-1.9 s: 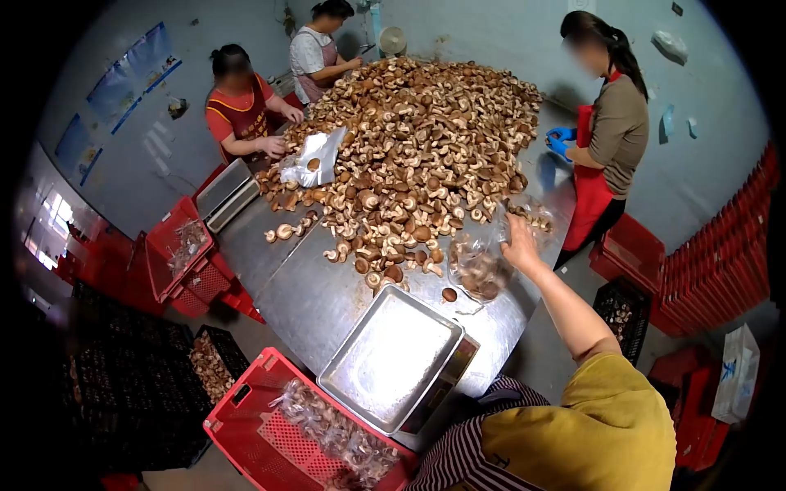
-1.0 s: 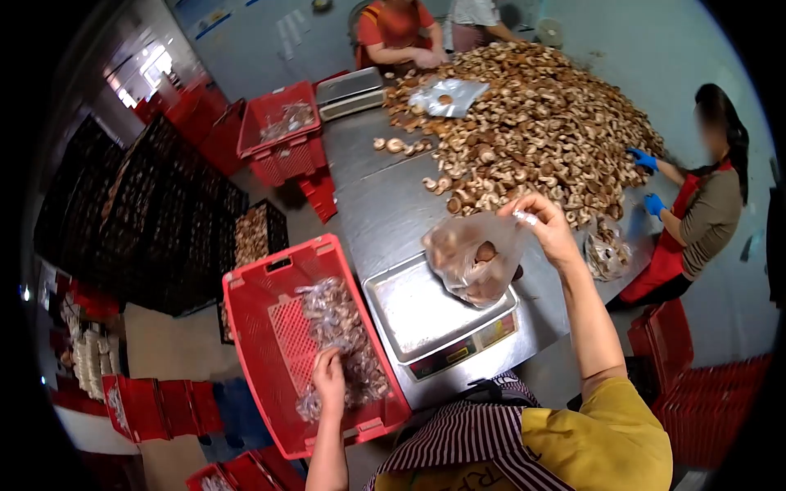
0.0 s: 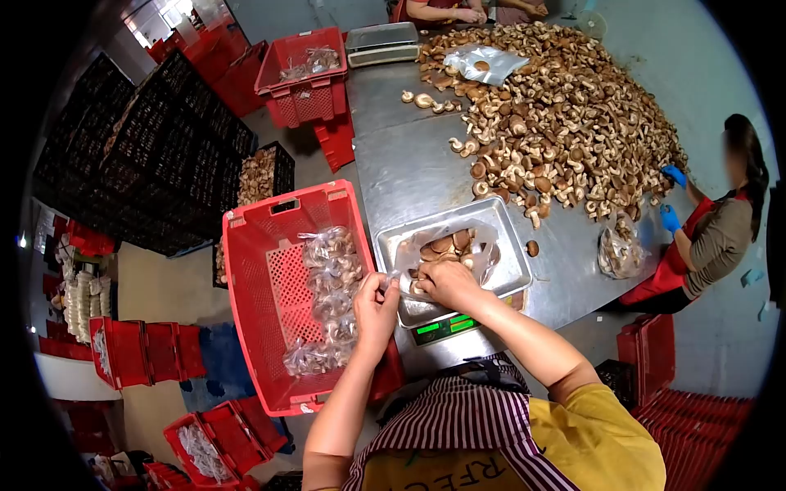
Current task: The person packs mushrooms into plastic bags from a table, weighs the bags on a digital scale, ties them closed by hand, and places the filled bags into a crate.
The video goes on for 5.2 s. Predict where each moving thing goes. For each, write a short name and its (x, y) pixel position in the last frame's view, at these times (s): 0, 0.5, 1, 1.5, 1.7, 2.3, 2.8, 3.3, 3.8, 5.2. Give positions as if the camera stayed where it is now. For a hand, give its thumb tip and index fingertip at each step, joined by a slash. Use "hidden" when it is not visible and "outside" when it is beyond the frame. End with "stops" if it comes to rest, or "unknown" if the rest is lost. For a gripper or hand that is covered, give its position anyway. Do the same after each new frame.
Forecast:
clear plastic bag of mushrooms: (447, 255) (446, 257) (448, 263) (446, 262) (448, 265) (449, 270) (443, 276) (433, 278) (448, 279) (434, 286)
large brown mushroom: hidden (450, 268) (505, 309) (577, 362) hidden hidden hidden hidden hidden hidden
left hand: (394, 283)/(390, 286) (399, 282)/(396, 283) (398, 287)/(387, 267) (386, 286)/(379, 264) (416, 283)/(393, 258) (407, 276)/(412, 277) (393, 297)/(399, 287) (382, 297)/(388, 288) (401, 316)/(409, 308) (438, 282)/(442, 281)
right hand: (421, 282)/(427, 274) (456, 261)/(446, 260) (514, 303)/(504, 307) (569, 370)/(573, 366) (528, 311)/(534, 307) (516, 255)/(514, 260) (493, 256)/(492, 250) (504, 252)/(496, 255) (519, 283)/(514, 279) (445, 263)/(434, 265)

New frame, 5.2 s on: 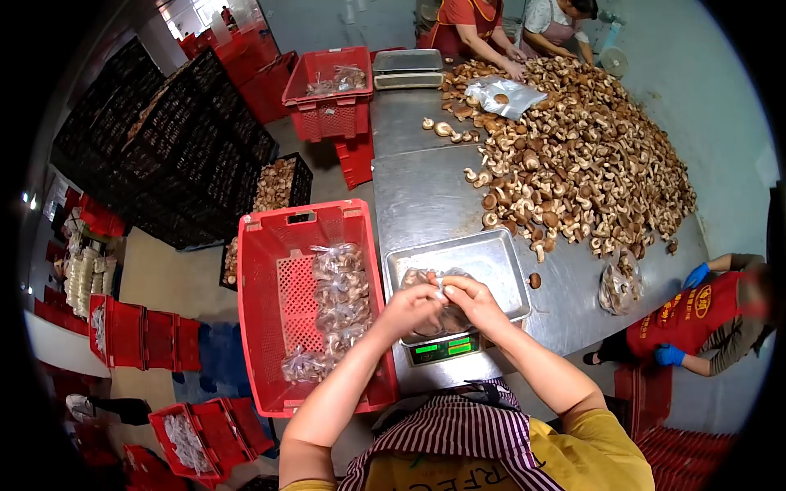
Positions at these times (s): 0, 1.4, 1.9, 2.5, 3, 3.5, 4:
clear plastic bag of mushrooms: (436, 307) (313, 346) (315, 344) (318, 341) (304, 346) (298, 354) (298, 354)
clear plastic bag of mushrooms: (620, 284) (620, 284) (622, 281) (608, 259) (439, 282) (433, 282) (428, 289)
left hand: (440, 303)/(444, 303) (296, 334)/(300, 330) (338, 313)/(340, 310) (316, 341)/(317, 335) (320, 341)/(320, 330) (379, 307)/(375, 289) (409, 292)/(407, 288)
right hand: (449, 287)/(437, 288) (494, 293)/(491, 281) (625, 289)/(646, 270) (636, 232)/(638, 231) (483, 264)/(480, 251) (503, 270)/(499, 259) (434, 279)/(436, 258)

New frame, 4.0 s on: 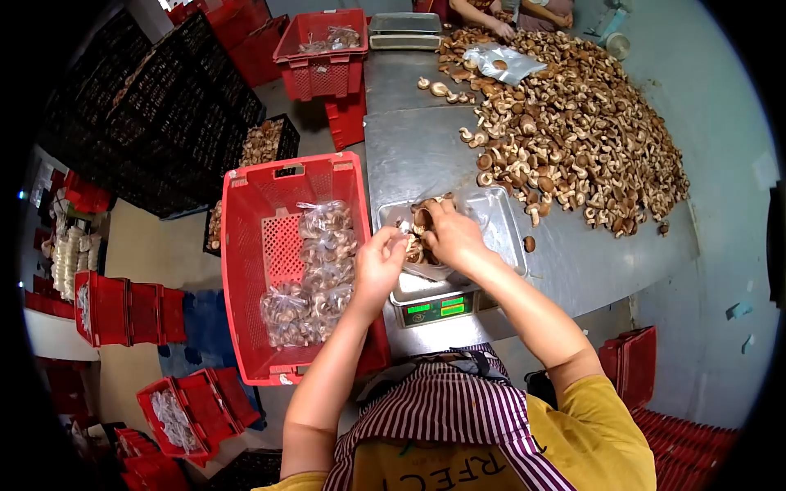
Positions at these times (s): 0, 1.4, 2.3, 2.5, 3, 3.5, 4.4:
brown mushroom with white stem: hidden hidden (437, 211) (450, 215) (494, 177) hidden hidden
left hand: (405, 243)/(403, 239) (409, 259)/(404, 249) (395, 245)/(399, 241) (394, 255)/(398, 250) (399, 260)/(398, 245) (405, 259)/(395, 241) (406, 259)/(408, 247)
right hand: (432, 230)/(434, 209) (448, 234)/(442, 217) (441, 227)/(442, 211) (451, 219)/(447, 211) (503, 166)/(494, 167) (493, 224)/(516, 192) (449, 242)/(444, 236)

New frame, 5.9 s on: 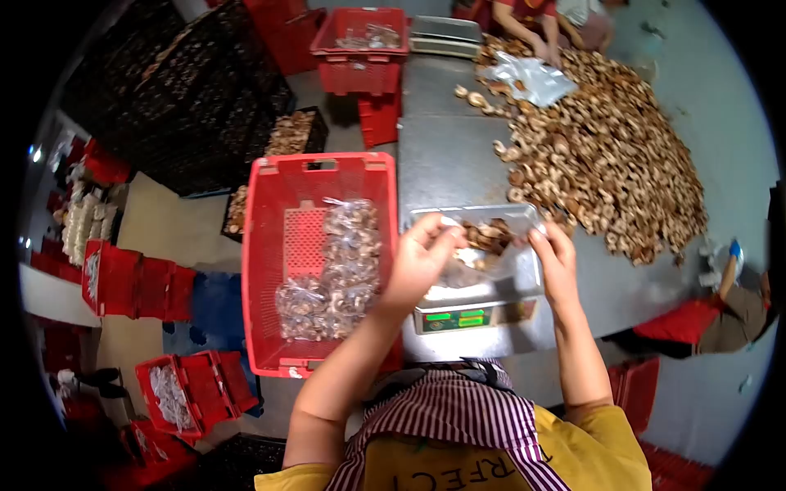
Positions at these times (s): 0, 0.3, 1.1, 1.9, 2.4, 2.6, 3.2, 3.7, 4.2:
clear plastic bag of mushrooms: (483, 247) (478, 268) (449, 258) (451, 262) (413, 290) (352, 268) (306, 276) (307, 266) hidden
left hand: (456, 231)/(460, 234) (462, 247)/(464, 251) (427, 234)/(424, 232) (418, 207)/(426, 200) (404, 255)/(406, 244) (338, 251)/(341, 242) (294, 256)/(297, 256) (315, 285)/(313, 274) (336, 281)/(333, 275)
right hand: (532, 234)/(525, 238) (518, 254)/(514, 263) (477, 286)/(479, 283) (471, 294)/(471, 286) (411, 257)/(407, 246) (433, 229)/(429, 216) (463, 232)/(456, 223) (464, 234)/(460, 225) (479, 257)/(475, 252)

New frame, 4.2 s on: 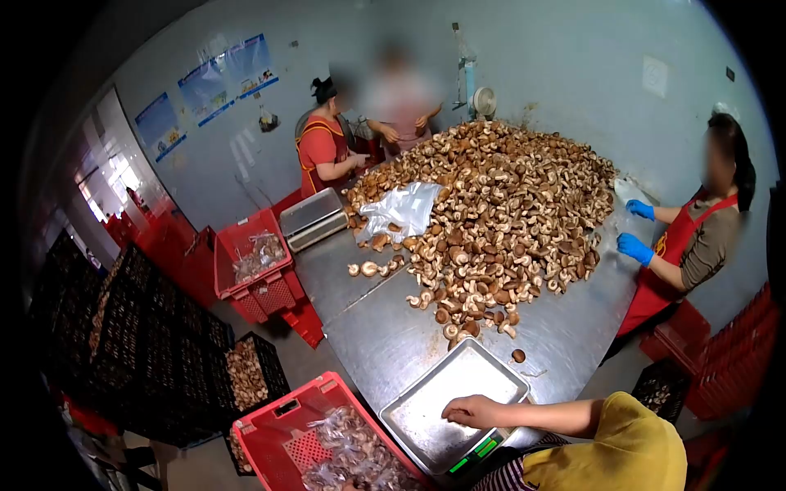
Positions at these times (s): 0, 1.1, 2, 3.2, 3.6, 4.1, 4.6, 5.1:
empty clear plastic bag: hidden hidden hidden hidden hidden (427, 205) (477, 225) (540, 327)
empty clear plastic bag: hidden hidden hidden hidden hidden hidden (441, 214) (481, 270)
empty clear plastic bag: hidden hidden hidden hidden hidden hidden (469, 163) (501, 208)
left hand: (362, 481)/(356, 477) (503, 356)/(493, 350) (531, 343)/(518, 336) (528, 364)/(509, 348) (531, 353)/(512, 340) (530, 357)/(514, 341) (539, 340)/(515, 334) (527, 334)/(524, 329)
right hand: (450, 420)/(445, 417) (543, 317)/(536, 320) (534, 311)/(528, 311) (441, 228)/(435, 226) (423, 215)/(417, 211) (444, 216)/(444, 215) (505, 247)/(507, 244) (551, 318)/(549, 313)

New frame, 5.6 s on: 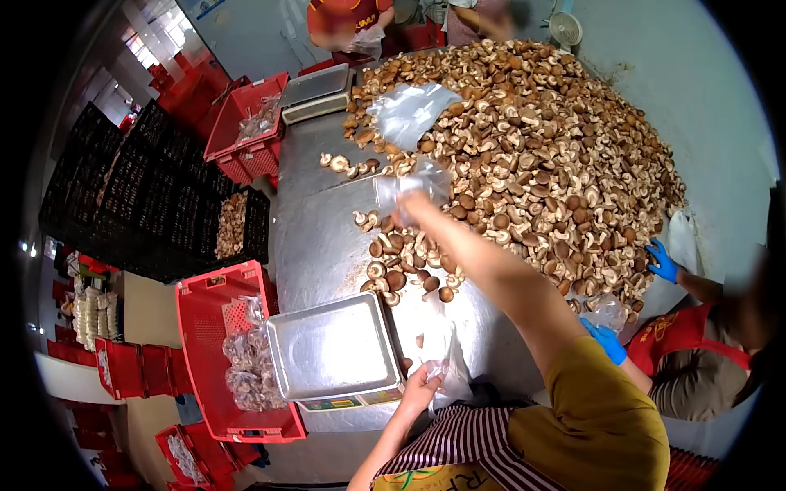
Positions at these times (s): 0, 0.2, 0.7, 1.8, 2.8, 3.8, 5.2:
empty clear plastic bag: (442, 350) (433, 363) (434, 365) (468, 363) (477, 357) (473, 341) (525, 337)
empty clear plastic bag: (397, 193) (372, 171) stops
left hand: (439, 376)/(443, 363) (428, 381)/(426, 361) (410, 379)/(410, 341) (467, 360)/(458, 343) (463, 352)/(457, 356) (471, 348)/(469, 332) (484, 311)/(502, 315)
right hand: (394, 203)/(393, 208) (384, 223)/(391, 217) (455, 323)/(442, 329) (470, 344)/(461, 344) (476, 345)/(484, 344) (491, 334)/(492, 328) (573, 328)/(560, 327)

